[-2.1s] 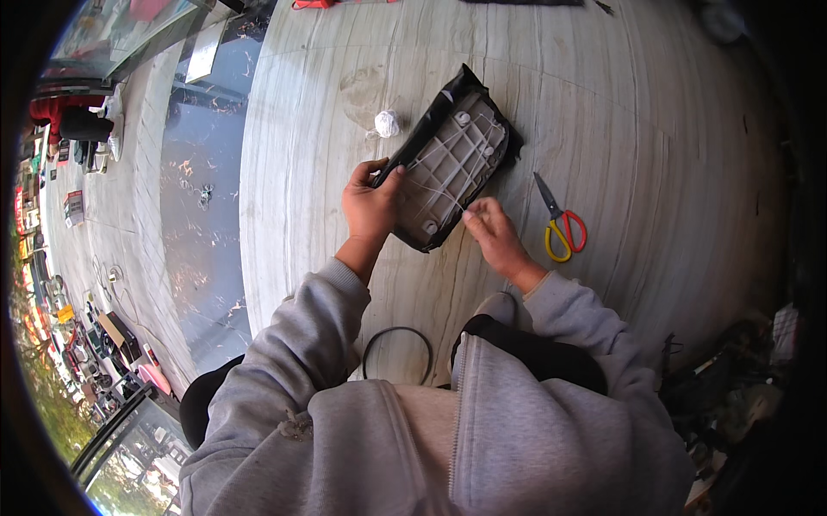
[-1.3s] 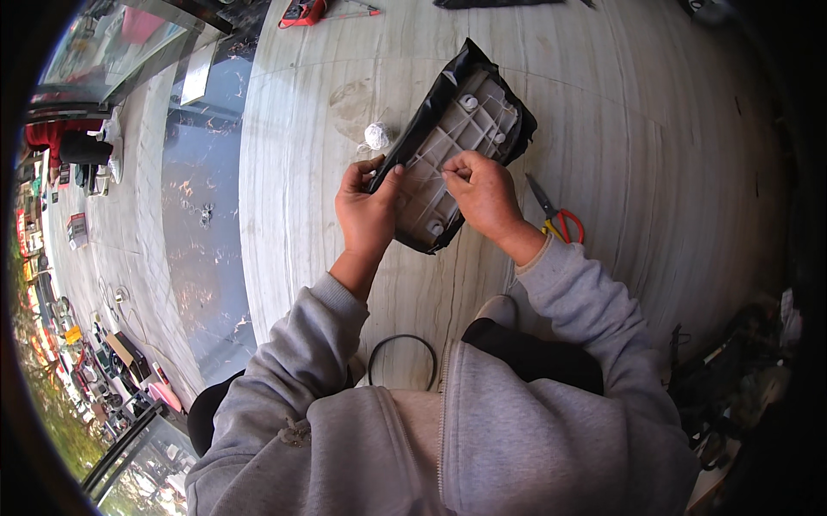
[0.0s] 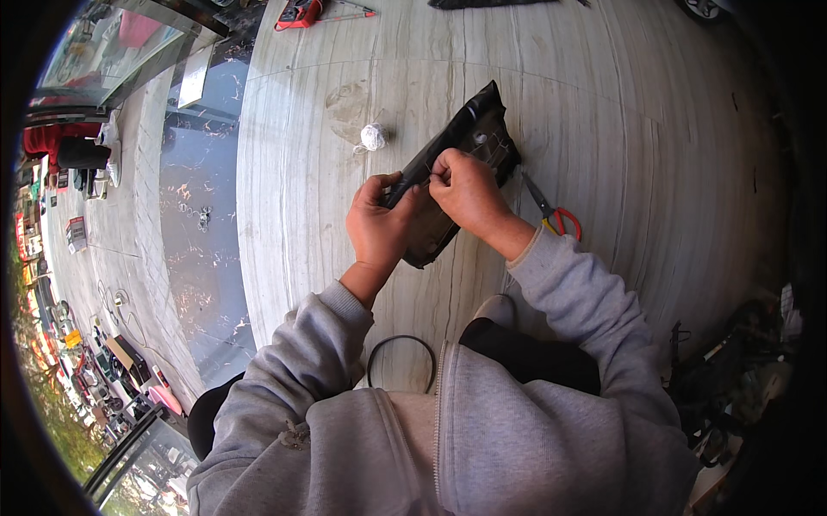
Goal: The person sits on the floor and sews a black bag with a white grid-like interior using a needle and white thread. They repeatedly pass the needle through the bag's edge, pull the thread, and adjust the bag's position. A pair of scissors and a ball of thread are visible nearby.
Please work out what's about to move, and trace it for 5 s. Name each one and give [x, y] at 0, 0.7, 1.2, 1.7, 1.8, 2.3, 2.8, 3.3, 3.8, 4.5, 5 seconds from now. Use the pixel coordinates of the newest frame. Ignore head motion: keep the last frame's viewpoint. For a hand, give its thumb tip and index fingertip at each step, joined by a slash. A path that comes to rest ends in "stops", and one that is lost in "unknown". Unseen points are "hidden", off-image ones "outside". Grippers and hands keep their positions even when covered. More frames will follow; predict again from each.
black cover with white grid-like base: [459, 144] [447, 168] [449, 167] [451, 165] [452, 165] [454, 156] [458, 154] [462, 154] [465, 159] [474, 178] [464, 185]
needle with white thread: [430, 177] [488, 132] [481, 136] [464, 145] [462, 154] [439, 180] [438, 177] [436, 178] [434, 185] [419, 186] [458, 173]
left hand: [413, 190]/[396, 180] [398, 176]/[387, 173] [400, 176]/[389, 173] [402, 177]/[390, 174] [402, 177]/[390, 174] [401, 175]/[389, 165] [402, 175]/[392, 161] [403, 177]/[394, 165] [407, 180]/[398, 168] [425, 198]/[414, 178] [417, 190]/[408, 176]
right hand: [432, 172]/[441, 171] [486, 134]/[474, 137] [485, 132]/[469, 136] [466, 153]/[463, 154] [464, 158]/[463, 160] [446, 184]/[446, 182] [450, 178]/[449, 175] [447, 177]/[447, 175] [442, 184]/[444, 182] [430, 177]/[428, 171] [466, 151]/[463, 154]

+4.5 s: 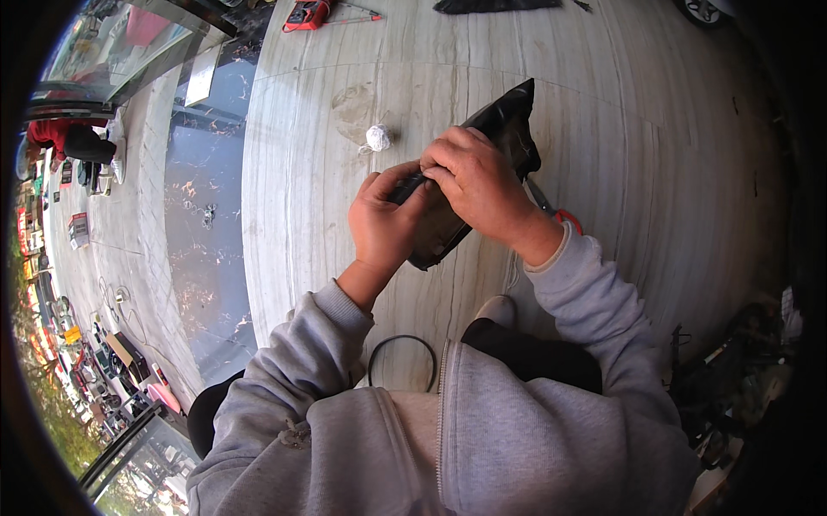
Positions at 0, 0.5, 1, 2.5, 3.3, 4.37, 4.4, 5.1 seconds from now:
black cover with white grid-like base: [476, 168] [465, 176] [464, 164] [449, 175] [452, 189] [462, 156] [460, 155] [460, 141]
needle with white thread: [420, 173] [460, 161] [451, 177] [474, 210] [470, 227] [472, 206] [473, 204] [457, 167]
left hand: [427, 187]/[416, 168] [419, 180]/[410, 167] [406, 172]/[396, 161] [385, 184]/[402, 186] [412, 197]/[410, 205] [429, 185]/[408, 168] [426, 182]/[405, 168] [414, 168]/[404, 165]
right hand: [431, 164]/[429, 158] [467, 139]/[464, 143] [464, 184]/[481, 204] [476, 207]/[480, 214] [472, 226]/[476, 231] [477, 204]/[480, 217] [479, 203]/[482, 214] [466, 168]/[466, 164]

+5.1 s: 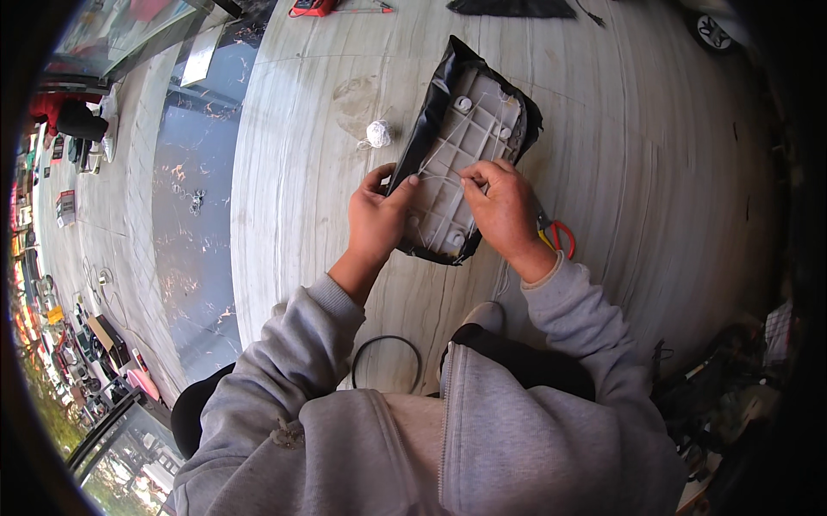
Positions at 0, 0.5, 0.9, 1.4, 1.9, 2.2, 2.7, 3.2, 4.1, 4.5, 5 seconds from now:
black cover with white grid-like base: [463, 152] [467, 152] [467, 150] [467, 150] [465, 156] [465, 158] [465, 152] [467, 163] [468, 165] [465, 171] [464, 175]
needle with white thread: [457, 178] [446, 178] [441, 177] [440, 176] [450, 189] [449, 187] [451, 158] [464, 148] [459, 158] [451, 165] [445, 170]
left hand: [415, 176]/[404, 170] [419, 179]/[405, 154] [419, 180]/[405, 149] [418, 180]/[407, 152] [417, 181]/[405, 153] [418, 183]/[404, 154] [421, 184]/[406, 153] [423, 190]/[410, 158] [424, 195]/[412, 162] [425, 196]/[413, 163] [426, 202]/[413, 168]
right hand: [466, 180]/[467, 177] [452, 182]/[456, 179] [451, 177]/[454, 172] [451, 177]/[451, 172] [455, 189]/[461, 182] [453, 191]/[460, 187] [447, 174]/[454, 171] [455, 157]/[462, 146] [454, 163]/[466, 146] [454, 163]/[457, 155] [446, 169]/[452, 172]

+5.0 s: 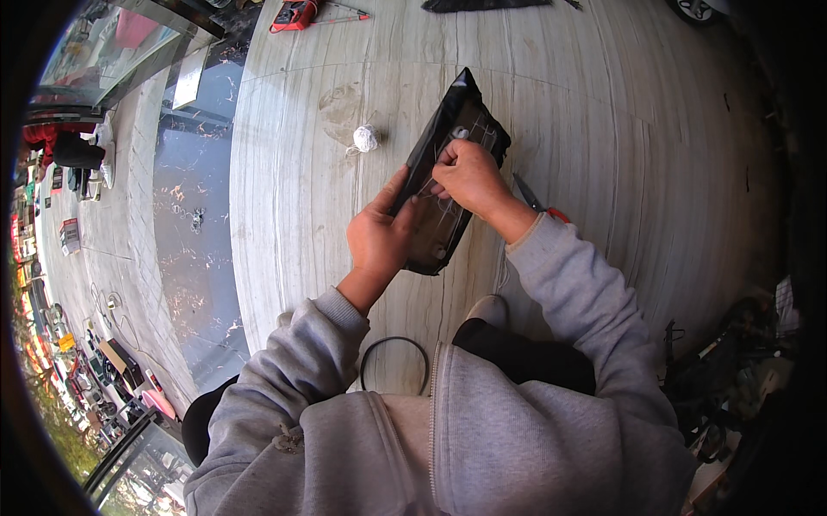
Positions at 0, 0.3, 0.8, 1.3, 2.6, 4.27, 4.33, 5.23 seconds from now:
black cover with white grid-like base: [451, 172] [450, 172] [445, 175] [444, 180] [442, 170] [458, 161] [462, 164] [461, 193]
needle with white thread: [433, 168] [433, 168] [431, 173] [448, 163] [445, 161] [424, 182] [423, 183] [416, 171]
left hand: [416, 202]/[400, 169] [414, 201]/[399, 170] [413, 208]/[404, 174] [416, 210]/[407, 176] [400, 188]/[386, 164] [410, 189]/[398, 163] [412, 191]/[400, 165] [422, 206]/[410, 182]
right hand: [434, 167]/[440, 169] [435, 168]/[442, 170] [435, 170]/[444, 171] [439, 169]/[443, 174] [453, 173]/[452, 172] [435, 182]/[435, 177] [434, 182]/[435, 178] [424, 160]/[425, 163]

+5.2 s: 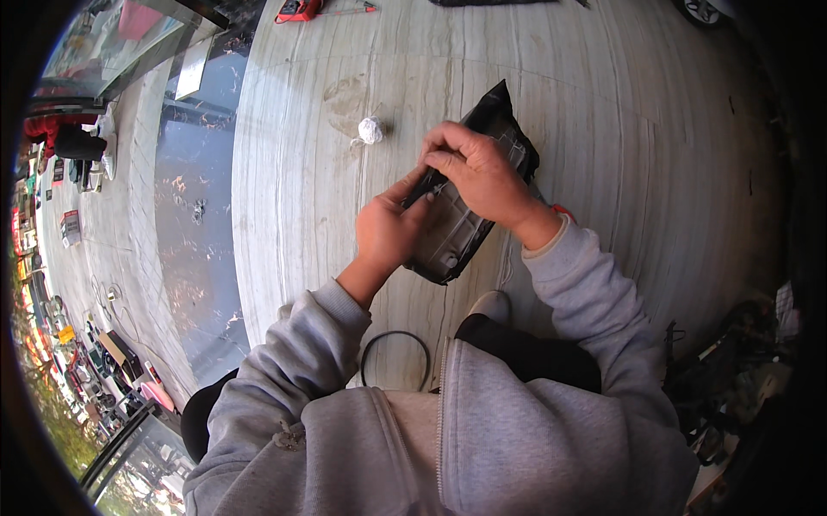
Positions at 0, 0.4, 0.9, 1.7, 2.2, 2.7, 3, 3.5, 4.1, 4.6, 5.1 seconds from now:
black cover with white grid-like base: [468, 187] [453, 171] [462, 174] [449, 186] [386, 181] [315, 218] [330, 232] stops
needle with white thread: [424, 163] [442, 155] [424, 171] [437, 187] [359, 191] [296, 233] [306, 257] [308, 251] [312, 251] stops
left hand: [428, 200]/[416, 175] [412, 183]/[401, 160] [418, 188]/[408, 163] [408, 198]/[398, 177] [333, 188]/[346, 196] [271, 226]/[286, 231] [285, 252]/[301, 253] [297, 243]/[309, 250] [298, 242]/[310, 248] [290, 238]/[289, 237] [301, 259]/[302, 250]
right hand: [431, 152]/[433, 155] [455, 164]/[457, 162] [432, 177]/[438, 165] [441, 189]/[446, 191] [364, 191]/[383, 200] [299, 233]/[316, 240] [309, 260]/[326, 266] [309, 253]/[328, 263] [313, 252]/[329, 262] stops

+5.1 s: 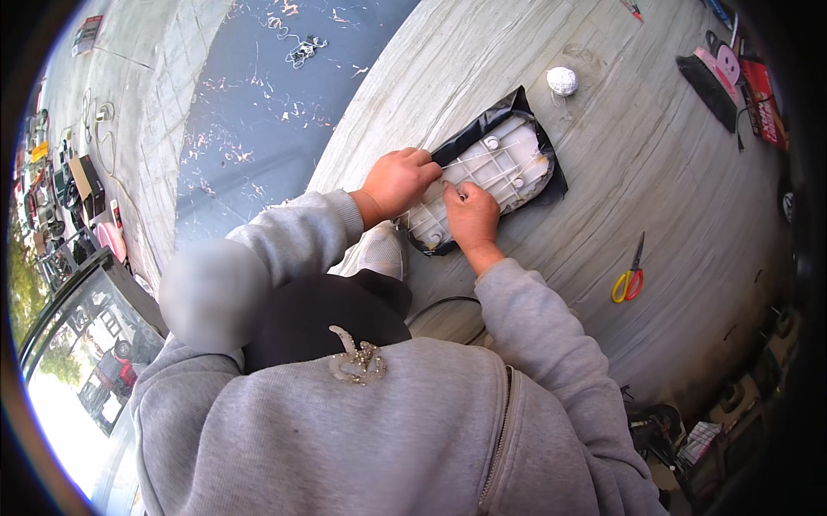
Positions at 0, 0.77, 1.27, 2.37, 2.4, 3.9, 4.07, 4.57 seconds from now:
needle with white thread: [443, 181] [455, 181] [450, 178] [453, 172] [452, 172] [481, 168] [477, 164] [473, 164]
right hand: [446, 185]/[456, 202] [458, 189]/[464, 177] [454, 183]/[462, 165] [455, 172]/[456, 174] [454, 172]/[456, 174] [485, 175]/[493, 171] [482, 169]/[489, 167] [476, 166]/[486, 156]

